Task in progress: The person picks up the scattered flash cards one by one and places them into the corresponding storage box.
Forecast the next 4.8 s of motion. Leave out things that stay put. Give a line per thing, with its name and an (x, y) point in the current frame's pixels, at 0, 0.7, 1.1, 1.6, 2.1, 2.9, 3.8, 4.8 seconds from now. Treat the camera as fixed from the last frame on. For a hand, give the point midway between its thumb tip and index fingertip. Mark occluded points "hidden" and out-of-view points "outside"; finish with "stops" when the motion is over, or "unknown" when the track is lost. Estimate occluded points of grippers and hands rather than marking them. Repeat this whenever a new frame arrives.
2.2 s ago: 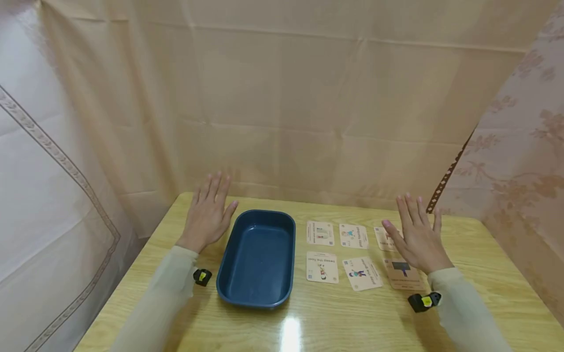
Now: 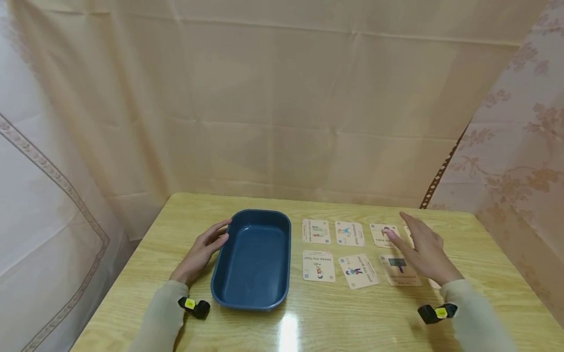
"play badminton" flash card: hidden (438, 270) (438, 270) (439, 271) (440, 271) (446, 273) (442, 257) (357, 233)

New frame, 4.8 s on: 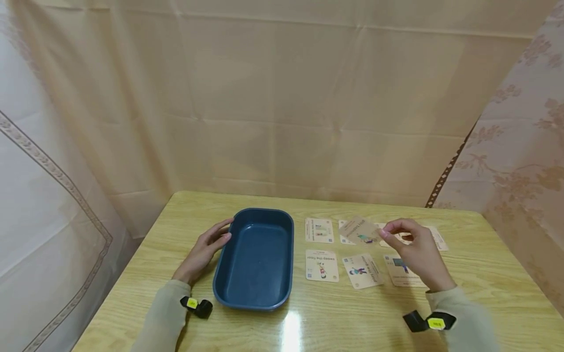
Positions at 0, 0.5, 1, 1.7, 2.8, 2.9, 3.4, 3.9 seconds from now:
"play badminton" flash card: (361, 233) (321, 233) (293, 232) (282, 241) (267, 262) stops
right hand: (381, 231) (339, 231) (314, 230) (304, 242) (314, 242) (321, 241) (360, 244) (393, 255)

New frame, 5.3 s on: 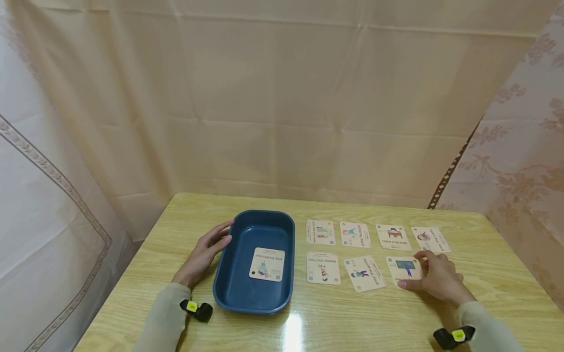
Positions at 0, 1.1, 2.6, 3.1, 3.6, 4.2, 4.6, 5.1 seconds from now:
flash card with blackboard picture: (407, 272) (416, 269) (358, 242) (321, 237) (295, 239) (291, 239) (285, 240) (280, 248)
right hand: (408, 269) (436, 264) (375, 244) (339, 239) (314, 241) (310, 240) (305, 244) (297, 252)

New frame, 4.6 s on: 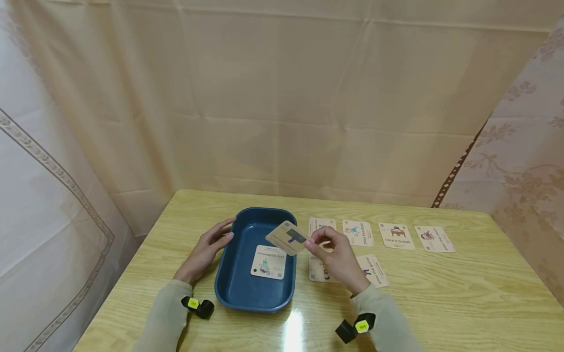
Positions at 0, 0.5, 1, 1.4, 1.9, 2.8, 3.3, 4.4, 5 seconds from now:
flash card with blackboard picture: (287, 239) (282, 246) (269, 263) stops
right hand: (308, 243) (299, 251) (305, 248) (323, 246) (353, 251) (365, 269) (366, 271) (369, 271) (377, 261)

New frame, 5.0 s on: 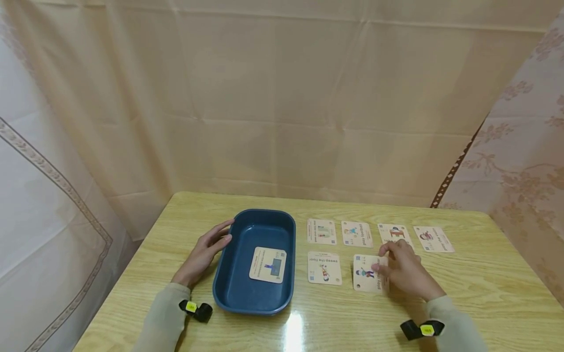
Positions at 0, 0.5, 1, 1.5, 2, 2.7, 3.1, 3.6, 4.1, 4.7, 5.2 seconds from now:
flash card with dark-clothed figure: (370, 273) (370, 270) (364, 258) (356, 254) (327, 248) (287, 244) (282, 249) (263, 266) (264, 291) stops
right hand: (375, 262) (378, 261) (378, 255) (369, 252) (342, 247) (302, 243) (295, 249) (286, 259) (300, 255) (322, 259) (325, 270)

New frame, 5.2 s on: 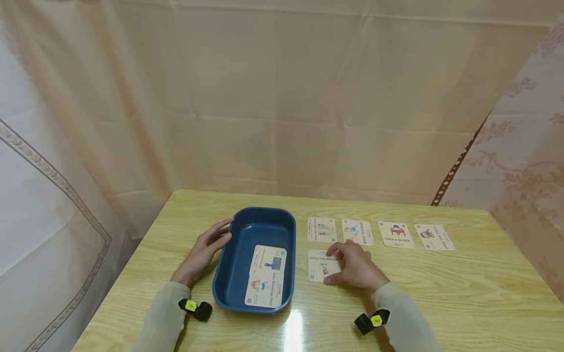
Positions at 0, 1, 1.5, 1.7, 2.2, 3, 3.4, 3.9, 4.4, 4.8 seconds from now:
"sweep the floor" flash card: (324, 266) (326, 266) (326, 265) (326, 266) (330, 267) (329, 260) (313, 246) (289, 252) (278, 260) (266, 270)
right hand: (326, 269) (329, 267) (332, 265) (334, 260) (342, 255) (345, 249) (334, 239) (312, 247) (303, 257) (299, 261)

